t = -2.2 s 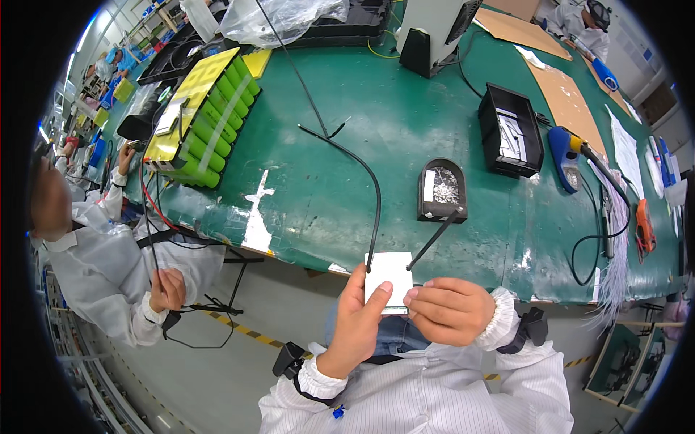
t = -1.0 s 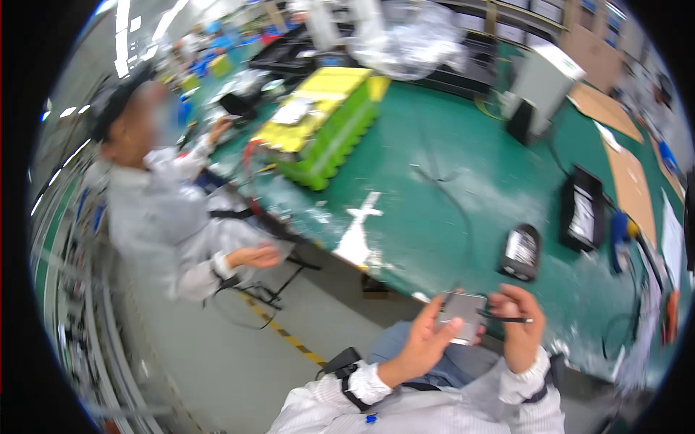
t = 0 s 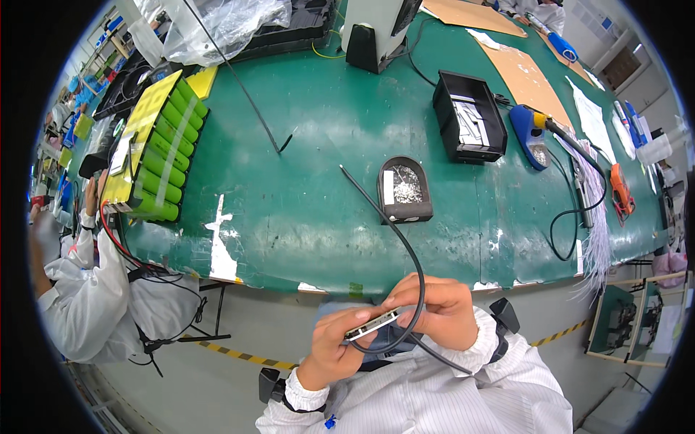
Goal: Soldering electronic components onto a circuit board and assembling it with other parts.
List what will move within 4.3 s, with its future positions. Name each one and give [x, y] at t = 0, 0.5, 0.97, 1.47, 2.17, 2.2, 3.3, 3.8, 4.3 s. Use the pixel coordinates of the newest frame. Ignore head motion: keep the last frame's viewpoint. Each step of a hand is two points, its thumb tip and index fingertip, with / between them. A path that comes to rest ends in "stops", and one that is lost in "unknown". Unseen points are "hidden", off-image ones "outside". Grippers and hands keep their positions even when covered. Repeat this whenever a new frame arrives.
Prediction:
silver-plated circuit board with two black wires: [372, 324] [380, 317] [379, 319] [383, 320] [390, 326] [391, 326] [399, 335] stops
left hand: [374, 336]/[361, 314] [378, 332]/[367, 299] [377, 334]/[368, 301] [381, 335]/[372, 301] [378, 340]/[377, 302] [378, 340]/[378, 302] [377, 341]/[388, 297] [373, 341]/[379, 295] [377, 338]/[393, 304]
right hand: [394, 326]/[386, 304] [402, 310]/[389, 298] [402, 309]/[389, 296] [404, 312]/[394, 300] [402, 329]/[393, 304] [401, 332]/[393, 306] [408, 345]/[400, 320] [405, 346]/[396, 318] [400, 335]/[399, 319]

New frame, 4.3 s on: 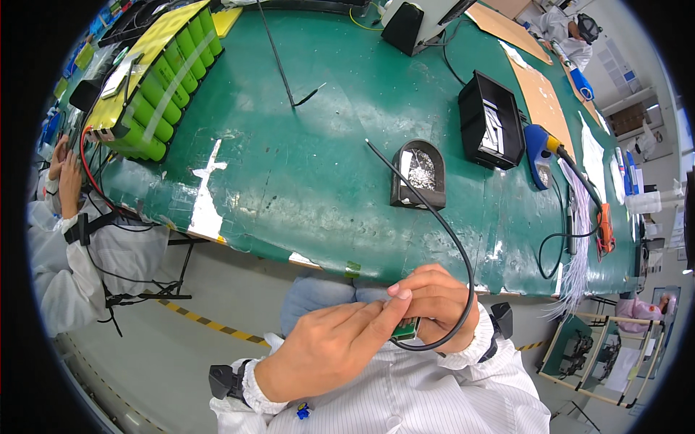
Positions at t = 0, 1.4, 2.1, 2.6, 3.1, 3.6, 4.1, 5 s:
silver-plated circuit board with two black wires: [403, 328] [363, 290] [370, 278] [368, 276] [361, 281] [359, 295] [356, 290] [368, 282]
left hand: [374, 325]/[403, 290] [345, 291]/[362, 246] [367, 291]/[356, 245] [368, 291]/[353, 241] [360, 299]/[341, 238] [352, 310]/[339, 249] [357, 295]/[341, 253] [368, 306]/[364, 251]
right hand: [398, 324]/[400, 307] [397, 276]/[385, 255] [389, 299]/[384, 243] [388, 297]/[384, 238] [392, 294]/[378, 251] [380, 302]/[365, 307] [387, 291]/[369, 278] [385, 280]/[376, 281]

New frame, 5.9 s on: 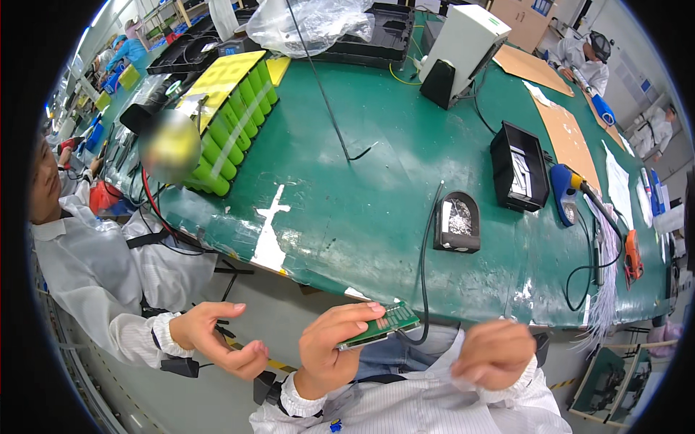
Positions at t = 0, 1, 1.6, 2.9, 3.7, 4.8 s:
silver-plated circuit board with two black wires: [378, 328] [396, 335] [389, 335] [411, 337] [405, 338] [402, 340]
left hand: [376, 333]/[360, 324] [385, 339]/[370, 329] [367, 340]/[355, 326] [402, 341]/[395, 329] [406, 339]/[399, 326] [386, 345]/[379, 330]
right hand: [446, 387]/[438, 374] [420, 341]/[415, 317] [405, 347]/[406, 322] [431, 331]/[426, 312] [435, 328]/[431, 312] [423, 343]/[427, 325]

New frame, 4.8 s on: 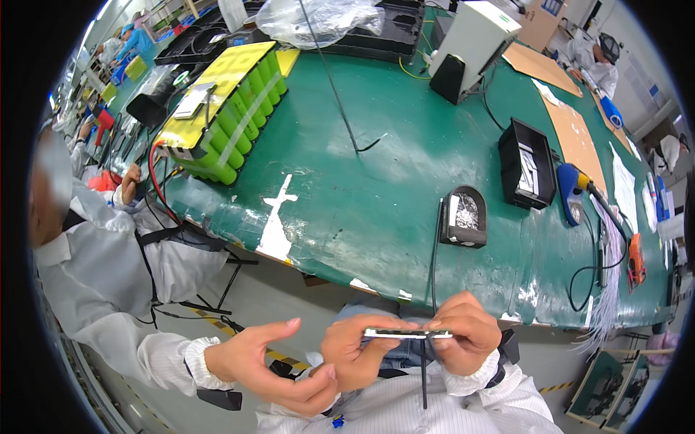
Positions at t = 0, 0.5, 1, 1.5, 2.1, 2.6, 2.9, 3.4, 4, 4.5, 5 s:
silver-plated circuit board with two black wires: [408, 333] [388, 289] [387, 282] [386, 282] [350, 245] [347, 252] [354, 252] [312, 242] [80, 176] stops
left hand: [390, 339]/[383, 323] [377, 287]/[375, 270] [385, 295]/[389, 286] [382, 298]/[386, 288] [352, 269]/[334, 212] [325, 250]/[346, 227] [320, 252]/[347, 231] [289, 254]/[308, 218] [182, 239]/[189, 224] unknown
right hand: [427, 338]/[431, 320] [410, 277]/[412, 282] [418, 273]/[413, 278] [401, 281]/[393, 279] [412, 241]/[394, 259] [387, 282]/[377, 257] [383, 269]/[373, 254] [438, 251]/[440, 217] [496, 251]/[493, 240] [496, 254]/[491, 248] [512, 251]/[507, 246]

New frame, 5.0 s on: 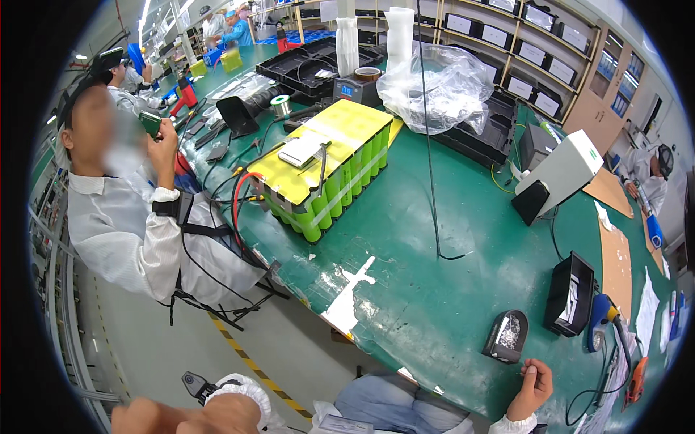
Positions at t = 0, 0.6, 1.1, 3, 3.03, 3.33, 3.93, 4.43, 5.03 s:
right hand: [534, 367]/[532, 362] [536, 364]/[533, 360] [538, 366]/[539, 359] [536, 402]/[544, 399] [535, 403]/[544, 400] [535, 403]/[544, 401] [537, 401]/[543, 399] [538, 397]/[545, 393] [538, 402]/[543, 398]

